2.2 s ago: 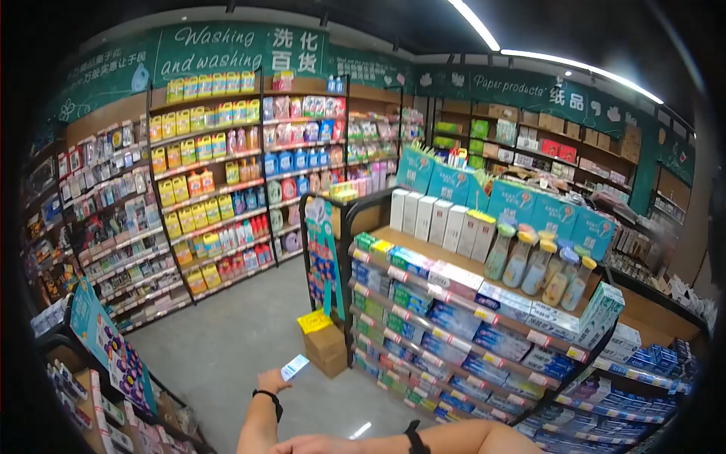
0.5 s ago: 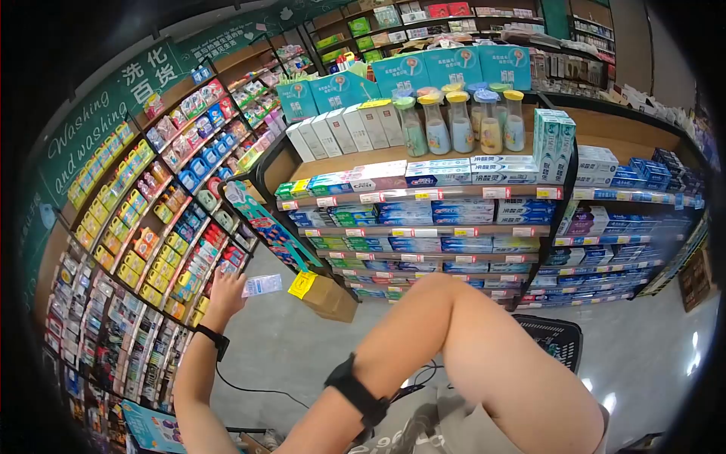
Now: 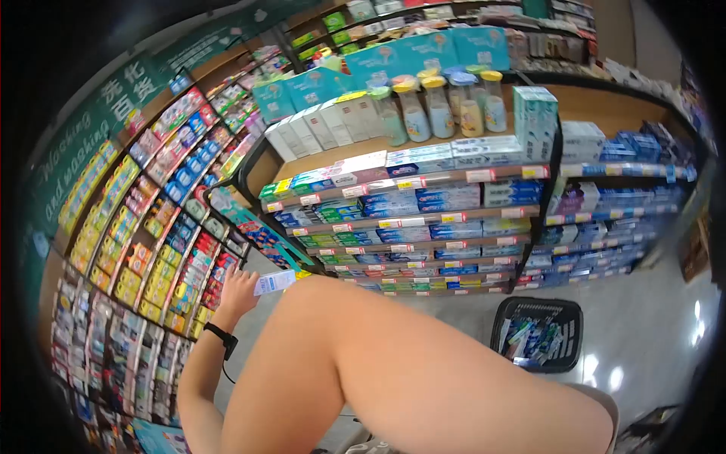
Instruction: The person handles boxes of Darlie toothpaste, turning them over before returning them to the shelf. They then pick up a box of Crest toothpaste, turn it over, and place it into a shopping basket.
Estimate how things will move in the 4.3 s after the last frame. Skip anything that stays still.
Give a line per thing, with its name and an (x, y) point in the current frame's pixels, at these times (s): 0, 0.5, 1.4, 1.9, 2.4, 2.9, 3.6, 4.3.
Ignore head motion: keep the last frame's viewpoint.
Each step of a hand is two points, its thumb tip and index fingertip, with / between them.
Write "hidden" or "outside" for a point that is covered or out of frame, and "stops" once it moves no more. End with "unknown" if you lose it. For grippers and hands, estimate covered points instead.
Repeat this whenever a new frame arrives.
blue and white Crest toothpaste box: hidden (267, 265) (341, 365) (332, 366) (325, 368) (334, 356) (356, 285) (357, 257)

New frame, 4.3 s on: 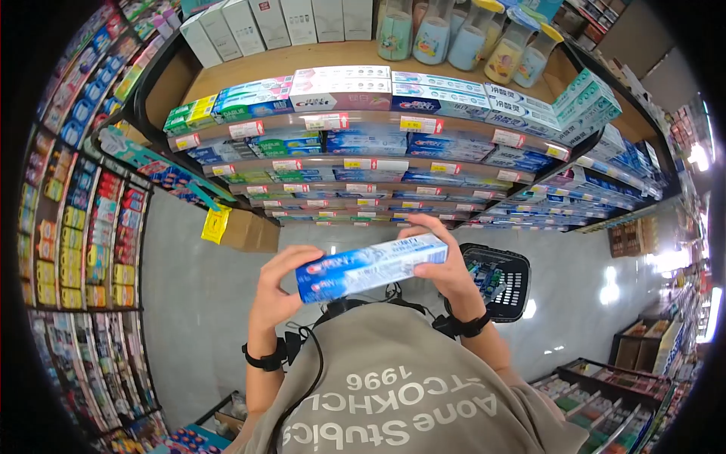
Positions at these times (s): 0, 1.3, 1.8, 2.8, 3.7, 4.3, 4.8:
blue and white Crest toothpaste box: (372, 268) (397, 325) (400, 334) (392, 336) (379, 337) (382, 334) (367, 329)
left hand: (325, 291)/(318, 251) (361, 344)/(346, 296) (367, 358)/(342, 320) (370, 357)/(349, 325) (365, 353)/(343, 324) (360, 350)/(340, 323) (345, 351)/(317, 322)
right hand: (412, 275)/(411, 219) (444, 340)/(442, 290) (532, 413)/(546, 401) unknown

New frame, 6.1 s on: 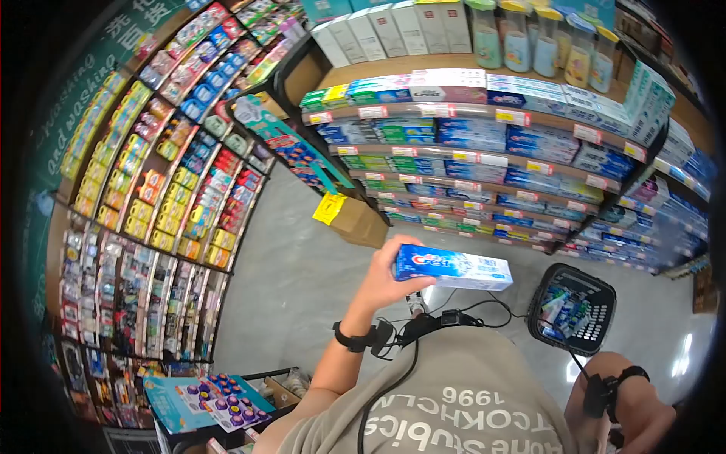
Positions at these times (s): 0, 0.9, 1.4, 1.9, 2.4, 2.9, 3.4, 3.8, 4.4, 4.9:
blue and white Crest toothpaste box: (453, 267) (471, 273) (467, 272) (478, 272) (481, 276) (483, 276) (490, 279) (492, 280) (494, 275) (492, 270)
left hand: (432, 281)/(418, 247) (449, 283)/(437, 249) (445, 292)/(433, 255) (452, 292)/(446, 251) (445, 296)/(448, 249) (449, 290)/(449, 253) (455, 292)/(456, 256) (458, 291)/(458, 256) (461, 286)/(461, 253) (461, 278)/(460, 247)

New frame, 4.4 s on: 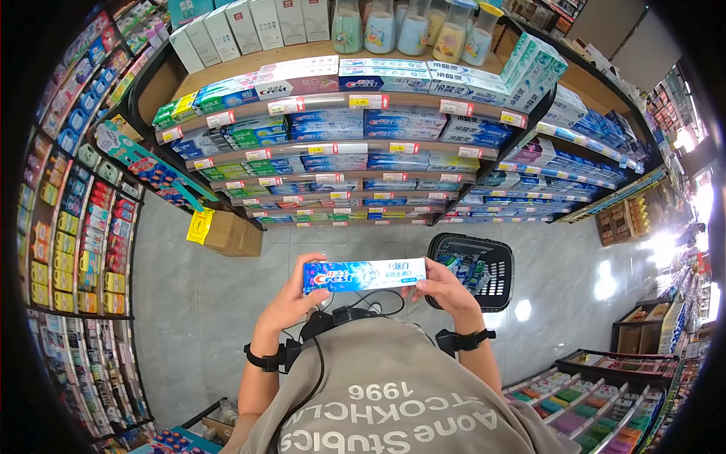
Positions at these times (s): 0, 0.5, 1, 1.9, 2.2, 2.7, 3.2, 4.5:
blue and white Crest toothpaste box: (364, 275) (360, 270) (364, 270) (357, 267) (355, 266) (367, 263) (366, 266) (349, 270)
left hand: (330, 295)/(322, 259) (328, 287)/(320, 253) (329, 287)/(322, 252) (326, 280)/(317, 247) (325, 279)/(313, 241) (334, 286)/(323, 239) (334, 294)/(321, 240) (318, 290)/(305, 249)
right hand: (417, 283)/(407, 269) (414, 279)/(403, 268) (414, 279)/(405, 268) (403, 275)/(397, 260) (404, 274)/(397, 258) (418, 266)/(409, 254) (416, 271)/(408, 258) (399, 272)/(392, 259)

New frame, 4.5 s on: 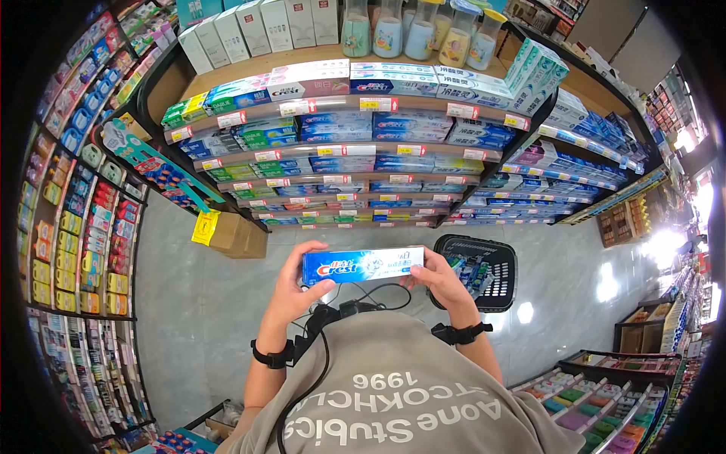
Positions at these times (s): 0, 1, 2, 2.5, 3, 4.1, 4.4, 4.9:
blue and white Crest toothpaste box: (363, 266) (362, 261) (306, 213) (297, 204) (296, 185) (303, 187) (305, 185) (314, 185)
left hand: (334, 285)/(321, 245) (329, 276)/(320, 244) (269, 209)/(279, 184) (263, 200)/(274, 183) (262, 188)/(268, 174) (269, 192)/(273, 178) (272, 190)/(276, 176) (281, 188)/(284, 174)
right hand: (411, 268)/(403, 256) (414, 266)/(402, 254) (352, 242)/(358, 220) (337, 234)/(349, 215) (340, 197)/(344, 182) (346, 194)/(346, 182) (349, 192)/(349, 181) (358, 193)/(358, 181)

